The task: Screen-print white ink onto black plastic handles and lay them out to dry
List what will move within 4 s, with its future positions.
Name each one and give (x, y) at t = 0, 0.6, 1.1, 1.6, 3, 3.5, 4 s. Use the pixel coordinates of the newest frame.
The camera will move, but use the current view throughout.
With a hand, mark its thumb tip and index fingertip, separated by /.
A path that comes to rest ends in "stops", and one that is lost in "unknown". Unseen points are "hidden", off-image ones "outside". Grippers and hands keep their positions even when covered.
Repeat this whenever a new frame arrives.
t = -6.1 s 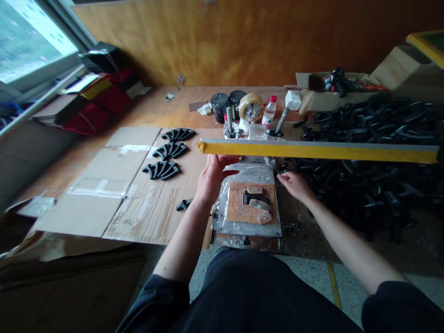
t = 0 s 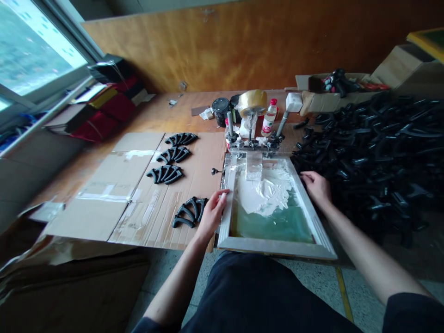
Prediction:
hinged screen-printing frame: (268, 203) (262, 201) (264, 202) (291, 157) (284, 158) stops
ink-covered squeegee: (254, 167) (256, 205) (257, 202) (259, 139) stops
white wiping cloth: hidden hidden hidden hidden (276, 147) (276, 143) (308, 157)
left hand: (226, 195)/(230, 192) (232, 205)/(230, 197) (232, 205)/(230, 196) (212, 154)/(227, 155) unknown
right hand: (304, 175)/(298, 174) (264, 204)/(258, 208) (256, 203)/(251, 199) (299, 162)/(297, 164) (280, 146)/(277, 146) (276, 141)/(276, 142) (315, 152)/(312, 153)

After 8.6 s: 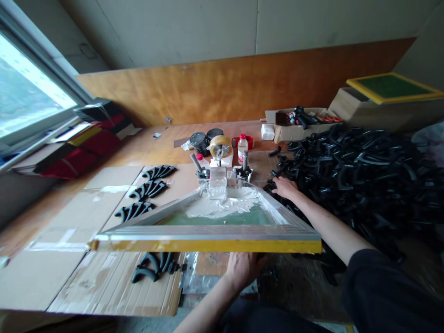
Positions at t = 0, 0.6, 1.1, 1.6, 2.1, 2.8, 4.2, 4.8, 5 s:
hinged screen-printing frame: (219, 220) (219, 220) (219, 220) (226, 227) (233, 243) (236, 240) (255, 180) stops
ink-covered squeegee: (218, 183) (218, 183) (218, 183) (218, 183) (217, 217) (211, 257) (216, 180) stops
black plastic handle: hidden hidden (221, 243) (219, 245) hidden hidden (148, 291) hidden hidden
fanned bunch of black handles: (157, 264) (157, 264) (157, 264) (157, 264) (157, 264) (157, 264) (157, 264) (145, 262) (139, 259)
left hand: (260, 259)/(258, 251) (213, 262)/(217, 261) (179, 248)/(184, 248) (145, 226)/(174, 218) (196, 253)/(197, 240) (195, 254)/(197, 242) (138, 282)/(158, 280) (141, 275)/(150, 287) (138, 268)/(140, 282)

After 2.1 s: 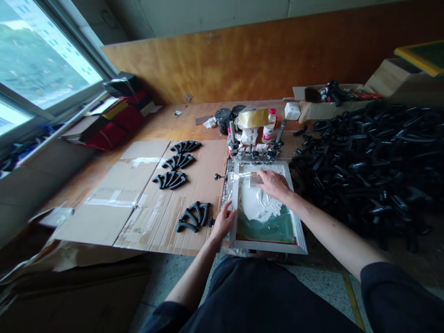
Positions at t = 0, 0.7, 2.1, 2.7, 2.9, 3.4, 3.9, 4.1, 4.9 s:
hinged screen-printing frame: (265, 205) (265, 205) (282, 155) stops
ink-covered squeegee: (257, 179) (254, 209) (257, 145) stops
fanned bunch of black handles: (196, 215) (196, 215) (196, 215) (188, 216) (183, 213) (179, 208) (172, 205) (159, 198) (164, 200)
left hand: (235, 210)/(232, 201) (235, 210)/(232, 203) (191, 226)/(203, 229) (185, 226)/(193, 236) (181, 222)/(183, 232) (174, 214)/(171, 217) (187, 219)/(183, 209) (172, 212)/(168, 204) (216, 212)/(213, 206)
right hand: (258, 185)/(257, 177) (263, 210)/(255, 210) (206, 224)/(207, 222) (201, 211)/(203, 209) (198, 215)/(199, 212) (196, 219)/(196, 213) (196, 217)/(194, 211) (198, 213)/(195, 209) (301, 213)/(298, 214)

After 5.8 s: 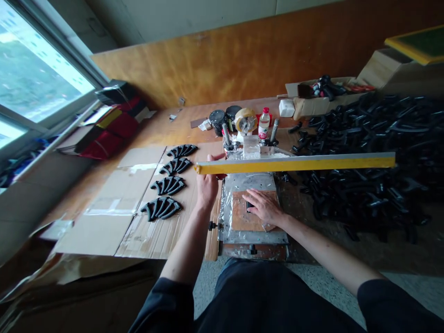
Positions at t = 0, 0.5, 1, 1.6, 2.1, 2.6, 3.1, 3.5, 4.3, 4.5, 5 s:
hinged screen-printing frame: (277, 163) (268, 207) (263, 205) (263, 205) (275, 180) (275, 163) (275, 163) (275, 163) (264, 204) (268, 200) (262, 209)
ink-covered squeegee: (250, 147) (250, 147) (250, 201) (252, 213) (253, 151) stops
black plastic handle: (251, 205) hidden hidden hidden (258, 209) (240, 213) (216, 215) (203, 216) stops
left hand: (211, 160)/(222, 162) (227, 202)/(231, 198) (233, 209)/(230, 199) (234, 209)/(230, 199) (215, 172)/(225, 173) (244, 212)/(250, 219) unknown
right hand: (249, 210)/(244, 200) (293, 184)/(290, 180) (257, 202)/(252, 204) (257, 215)/(253, 214) (297, 159)/(295, 160) (251, 216)/(252, 217) (290, 181)/(289, 177) (288, 193)/(287, 180) unknown

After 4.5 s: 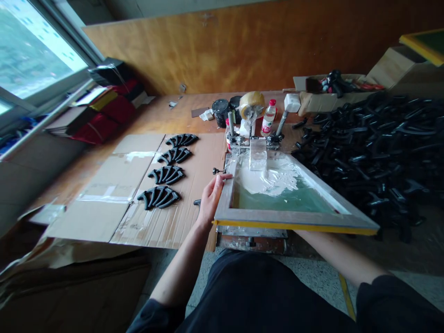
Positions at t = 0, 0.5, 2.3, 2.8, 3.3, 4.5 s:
hinged screen-printing frame: (277, 191) (268, 201) (288, 151) (288, 151) (288, 151) (263, 198)
ink-covered squeegee: (258, 154) (258, 154) (258, 154) (258, 154) (258, 154) (254, 202)
black plastic handle: hidden hidden (255, 196) hidden hidden (194, 213)
left hand: (220, 178)/(232, 179) (231, 198)/(233, 193) (247, 193)/(253, 199) unknown
right hand: (252, 207)/(252, 200) (296, 169)/(295, 163) (259, 202)/(260, 202) (325, 171)/(320, 169) (293, 188)/(286, 183) (265, 202)/(259, 204)

